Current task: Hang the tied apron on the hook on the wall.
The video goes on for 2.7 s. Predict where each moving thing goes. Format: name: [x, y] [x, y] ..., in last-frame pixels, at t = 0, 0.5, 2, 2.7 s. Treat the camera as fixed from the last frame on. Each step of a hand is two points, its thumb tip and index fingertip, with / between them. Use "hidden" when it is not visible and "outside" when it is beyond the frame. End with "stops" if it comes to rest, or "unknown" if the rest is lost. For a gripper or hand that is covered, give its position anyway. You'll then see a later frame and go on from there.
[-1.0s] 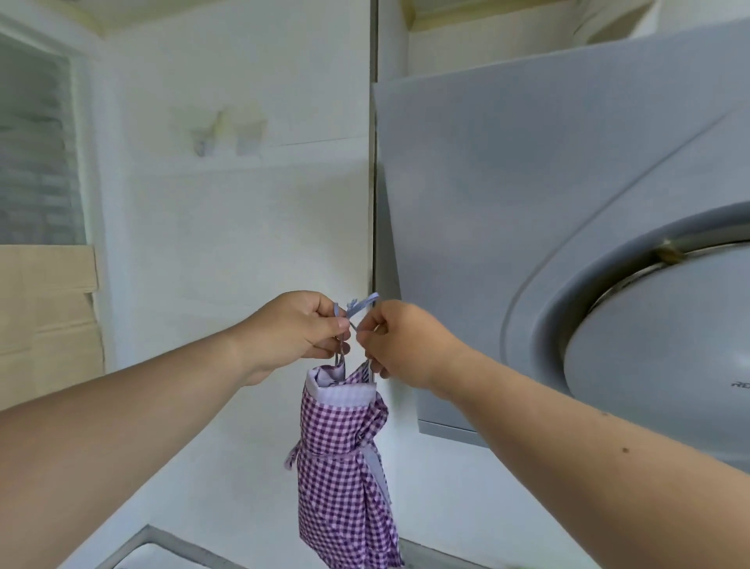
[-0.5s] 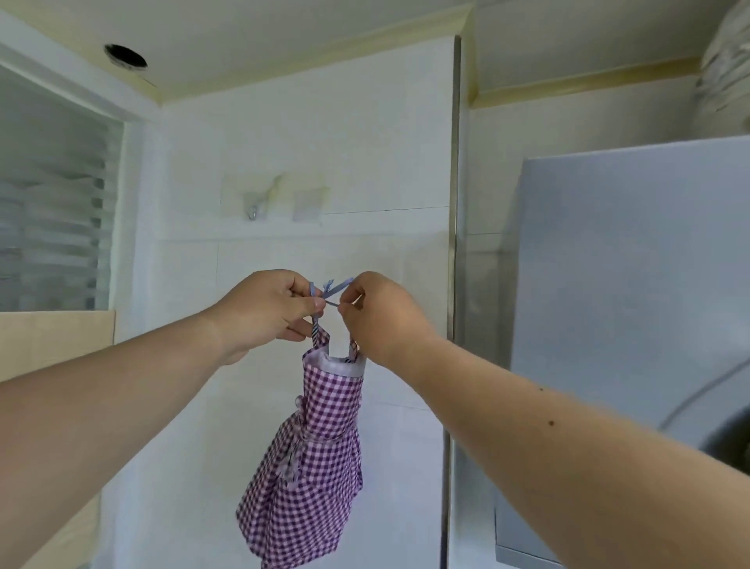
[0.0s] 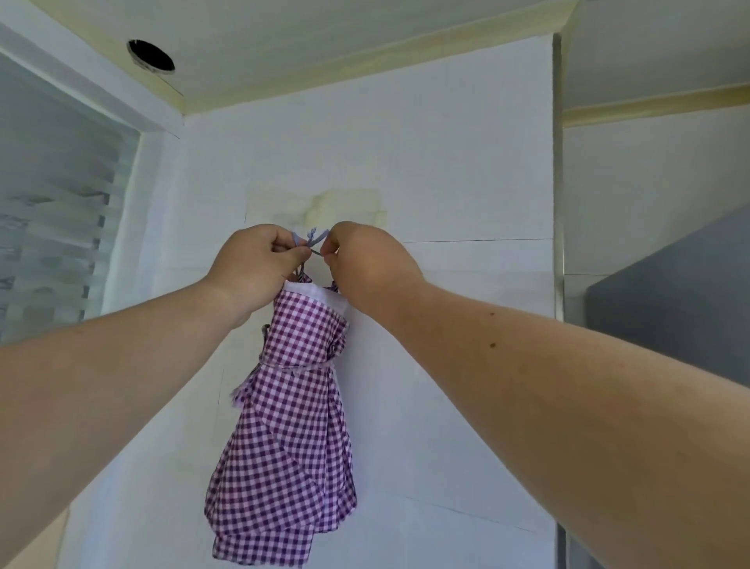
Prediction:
purple checkered apron: [289, 417] [263, 376] [257, 415] [253, 409]
left hand: [306, 247]/[309, 247] [276, 230]/[276, 227] [252, 341]/[265, 336] [249, 330]/[252, 345]
right hand: [337, 261]/[333, 250] [306, 231]/[300, 230] [245, 331]/[258, 337] [264, 345]/[299, 342]

